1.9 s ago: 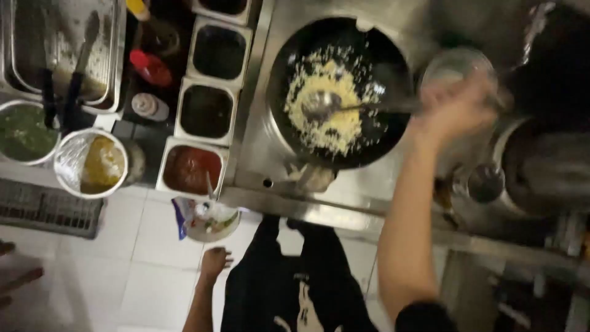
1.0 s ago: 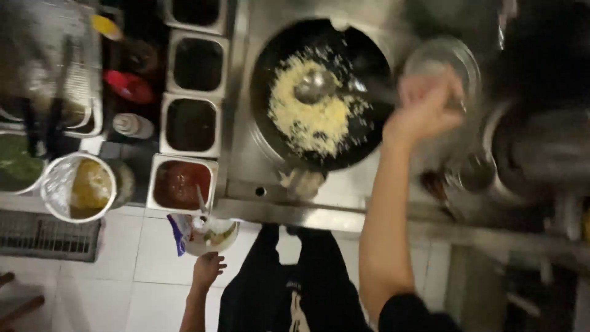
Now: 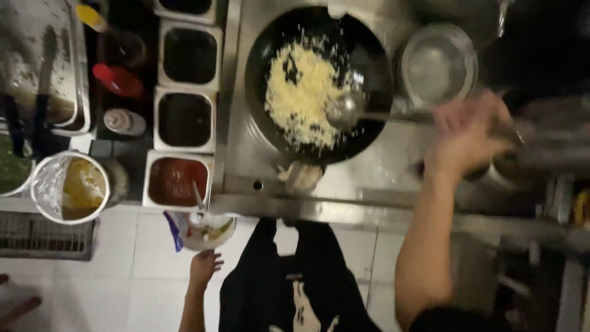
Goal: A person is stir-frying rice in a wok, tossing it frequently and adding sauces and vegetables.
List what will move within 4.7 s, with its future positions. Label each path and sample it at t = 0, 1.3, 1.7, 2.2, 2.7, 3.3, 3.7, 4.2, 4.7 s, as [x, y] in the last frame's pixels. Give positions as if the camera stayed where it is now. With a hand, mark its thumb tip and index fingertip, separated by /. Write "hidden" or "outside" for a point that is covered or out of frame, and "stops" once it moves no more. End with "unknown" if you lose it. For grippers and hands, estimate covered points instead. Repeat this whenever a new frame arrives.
black wok: [318, 86] [318, 86] [318, 86] [318, 86] [319, 88] [318, 86] [315, 142] [320, 99] [321, 96]
long metal ladle: [392, 117] [374, 80] [370, 107] [353, 124] [348, 134] [380, 155] [386, 225] [369, 193] [349, 171]
beige cloth: [301, 176] [301, 176] [301, 176] [301, 176] [306, 173] [307, 170] [307, 218] [304, 176] [307, 181]
yellow fried rice: [304, 95] [304, 99] [306, 96] [297, 94] [303, 100] [308, 100] [303, 157] [318, 116] [312, 116]
left hand: [215, 251]/[218, 250] [211, 256]/[216, 258] [224, 256]/[228, 256] [312, 171]/[298, 168] [316, 162]/[307, 163] [310, 166]/[307, 167] [312, 215]/[311, 209] [307, 172]/[296, 174] [315, 173]/[304, 169]
right hand: [491, 104]/[493, 105] [469, 54]/[469, 75] [440, 80]/[445, 93] [411, 175]/[379, 156] [384, 187]/[370, 184] [417, 222]/[413, 207] [440, 266]/[465, 226] [405, 254]/[398, 235] [371, 235]/[370, 212]

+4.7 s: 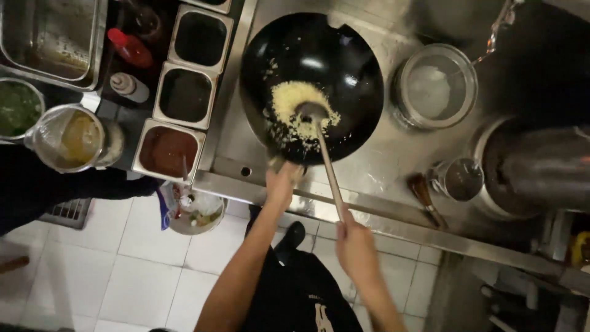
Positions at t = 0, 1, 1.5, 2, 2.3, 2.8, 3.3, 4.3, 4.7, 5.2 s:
black wok: [312, 89] [307, 120] [300, 127] [304, 105] [316, 86] [317, 84] [320, 88] stops
long metal ladle: [327, 161] [346, 175] [345, 192] [365, 173] [365, 155] [326, 122] [350, 110] [334, 103] [318, 105] [359, 121]
beige cloth: [288, 169] [289, 207] [282, 214] [290, 192] [294, 162] stops
yellow fried rice: [301, 107] [311, 101] [300, 110] [306, 109] [306, 105] [300, 80] [293, 62] [296, 74] stops
left hand: [295, 160]/[287, 158] [296, 203]/[294, 199] [289, 212]/[288, 205] [292, 185]/[292, 179] [295, 156]/[295, 152] [290, 157]/[289, 155] [279, 157]/[280, 162] [203, 257]/[194, 255] [217, 229]/[211, 229] [204, 240]/[198, 241]
right hand: [340, 226]/[343, 204] [363, 260]/[365, 240] [374, 277]/[374, 253] [377, 266]/[385, 246] [388, 231]/[384, 214] [342, 183]/[340, 176] [358, 182]/[352, 188] [345, 164]/[344, 154] [329, 160]/[331, 153] [366, 192]/[367, 188]

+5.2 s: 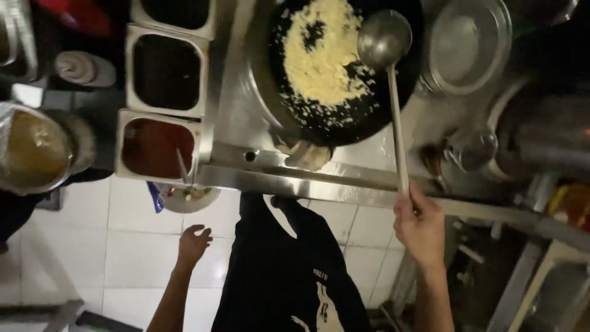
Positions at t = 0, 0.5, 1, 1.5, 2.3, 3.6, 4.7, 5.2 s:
black wok: [337, 53] [337, 53] [337, 53] [337, 53] [337, 53] [337, 53] [320, 86] [334, 59]
long metal ladle: [395, 109] [379, 87] [368, 105] [344, 134] [343, 102] [375, 117] [370, 201] [370, 175]
beige cloth: [305, 154] [305, 154] [305, 154] [305, 154] [305, 154] [305, 154] [305, 173] [310, 154]
yellow fried rice: [324, 53] [322, 53] [317, 55] [323, 55] [325, 62] [324, 59] [310, 110] [324, 98]
left hand: [210, 229]/[203, 228] [220, 223]/[217, 223] [228, 217]/[224, 217] [222, 219]/[226, 221] [224, 226]/[224, 227] [245, 216]/[237, 216] [309, 176]/[306, 174] [314, 156]/[309, 148]
right hand: [404, 196]/[401, 187] [383, 159]/[387, 147] [380, 185]/[380, 176] [367, 213]/[364, 197] [361, 180]/[355, 167] [389, 205]/[397, 188] [414, 271]/[405, 251] [393, 247]/[386, 228]

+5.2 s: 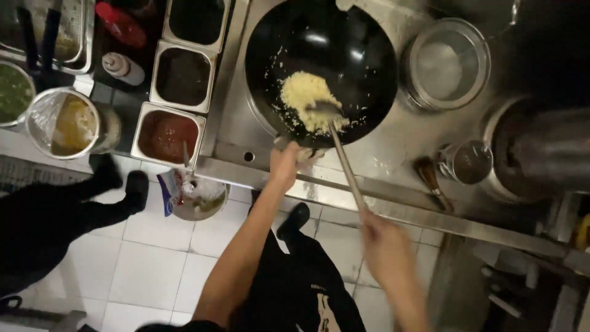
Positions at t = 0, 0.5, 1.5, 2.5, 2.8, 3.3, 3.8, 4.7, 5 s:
black wok: [321, 72] [316, 69] [314, 99] [308, 87] [322, 63] stops
long metal ladle: [343, 159] [328, 140] [344, 152] [362, 149] [371, 130] [380, 116] [380, 118] [367, 134] [356, 121]
beige cloth: [299, 152] [296, 157] [289, 192] [284, 179] [296, 146] stops
yellow fried rice: [309, 100] [300, 78] [319, 77] [308, 84] [313, 79] [313, 79] [313, 79] [313, 79] [315, 68]
left hand: [297, 146]/[296, 144] [296, 153]/[290, 146] [293, 189]/[293, 180] [290, 171]/[294, 169] [289, 149]/[306, 146] [306, 204]/[307, 199] [268, 195]/[267, 204] [269, 184]/[263, 201] [247, 182]/[245, 186]
right hand: [364, 226]/[360, 211] [339, 207]/[341, 189] [358, 237]/[360, 214] [374, 242]/[380, 227] [382, 214]/[391, 200] [396, 198]/[402, 188] [402, 197]/[408, 182] [380, 210]/[377, 211] [371, 181]/[368, 185]

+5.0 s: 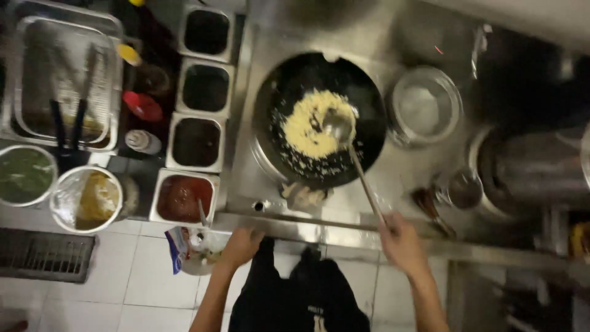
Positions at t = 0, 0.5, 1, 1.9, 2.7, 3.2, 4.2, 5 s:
black wok: [319, 120] [319, 120] [319, 120] [319, 120] [321, 121] [314, 159] [324, 125] [322, 128]
long metal ladle: [359, 168] [361, 182] [351, 146] [367, 159] [364, 195] [366, 204] [350, 197] [353, 200]
beige cloth: [303, 196] [303, 196] [303, 196] [303, 196] [310, 194] [303, 243] [309, 199] [309, 200]
yellow fried rice: [315, 124] [320, 118] [316, 120] [312, 119] [316, 122] [321, 126] [315, 139] [312, 142]
left hand: [262, 232]/[259, 237] [259, 250]/[255, 253] [284, 219]/[278, 223] [298, 198]/[294, 204] [312, 192]/[297, 195] [308, 234]/[301, 224] [312, 199]/[304, 196] [307, 203]/[305, 200]
right hand: [381, 221]/[379, 225] [391, 236]/[386, 235] [362, 191]/[360, 186] [402, 227]/[404, 218] [400, 268]/[399, 247] [392, 285]/[391, 267] [379, 266]/[375, 251] [385, 271]/[382, 254]

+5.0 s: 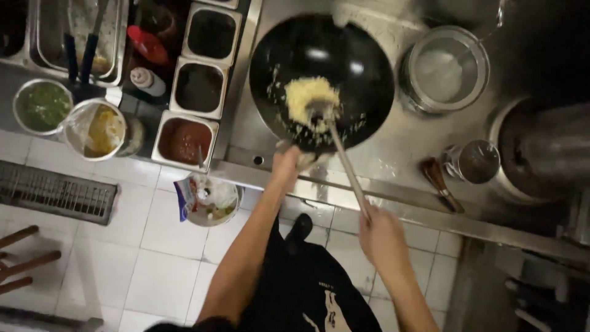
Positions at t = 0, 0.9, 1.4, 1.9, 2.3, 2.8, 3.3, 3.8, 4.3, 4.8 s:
black wok: [322, 85] [317, 113] [311, 125] [314, 111] [315, 107] [325, 91] [318, 85] [300, 106] [312, 85] [310, 96]
long metal ladle: [341, 155] [365, 164] [360, 183] [350, 189] [353, 179] [343, 159] [346, 131] [348, 164] [334, 153] [355, 151]
beige cloth: [301, 156] [298, 192] [291, 206] [294, 185] [293, 183] [303, 162] [305, 160] [281, 195] [284, 179] [287, 179]
yellow fried rice: [311, 100] [317, 103] [321, 88] [303, 108] [316, 99] [313, 109] [305, 104] [296, 112] [317, 87] [302, 120]
left hand: [299, 158]/[298, 156] [302, 180]/[292, 169] [297, 197]/[296, 187] [301, 185]/[295, 176] [295, 178]/[290, 175] [300, 159]/[294, 161] [299, 160]/[296, 155] [282, 184]/[284, 181] [281, 166]/[280, 163] [283, 174]/[285, 171]
right hand: [366, 227]/[366, 211] [383, 235]/[384, 218] [388, 259]/[386, 239] [382, 258]/[380, 242] [384, 251]/[383, 232] [372, 224]/[371, 213] [370, 204]/[366, 202] [385, 220]/[384, 209] [361, 200]/[363, 207] [382, 211]/[381, 211]

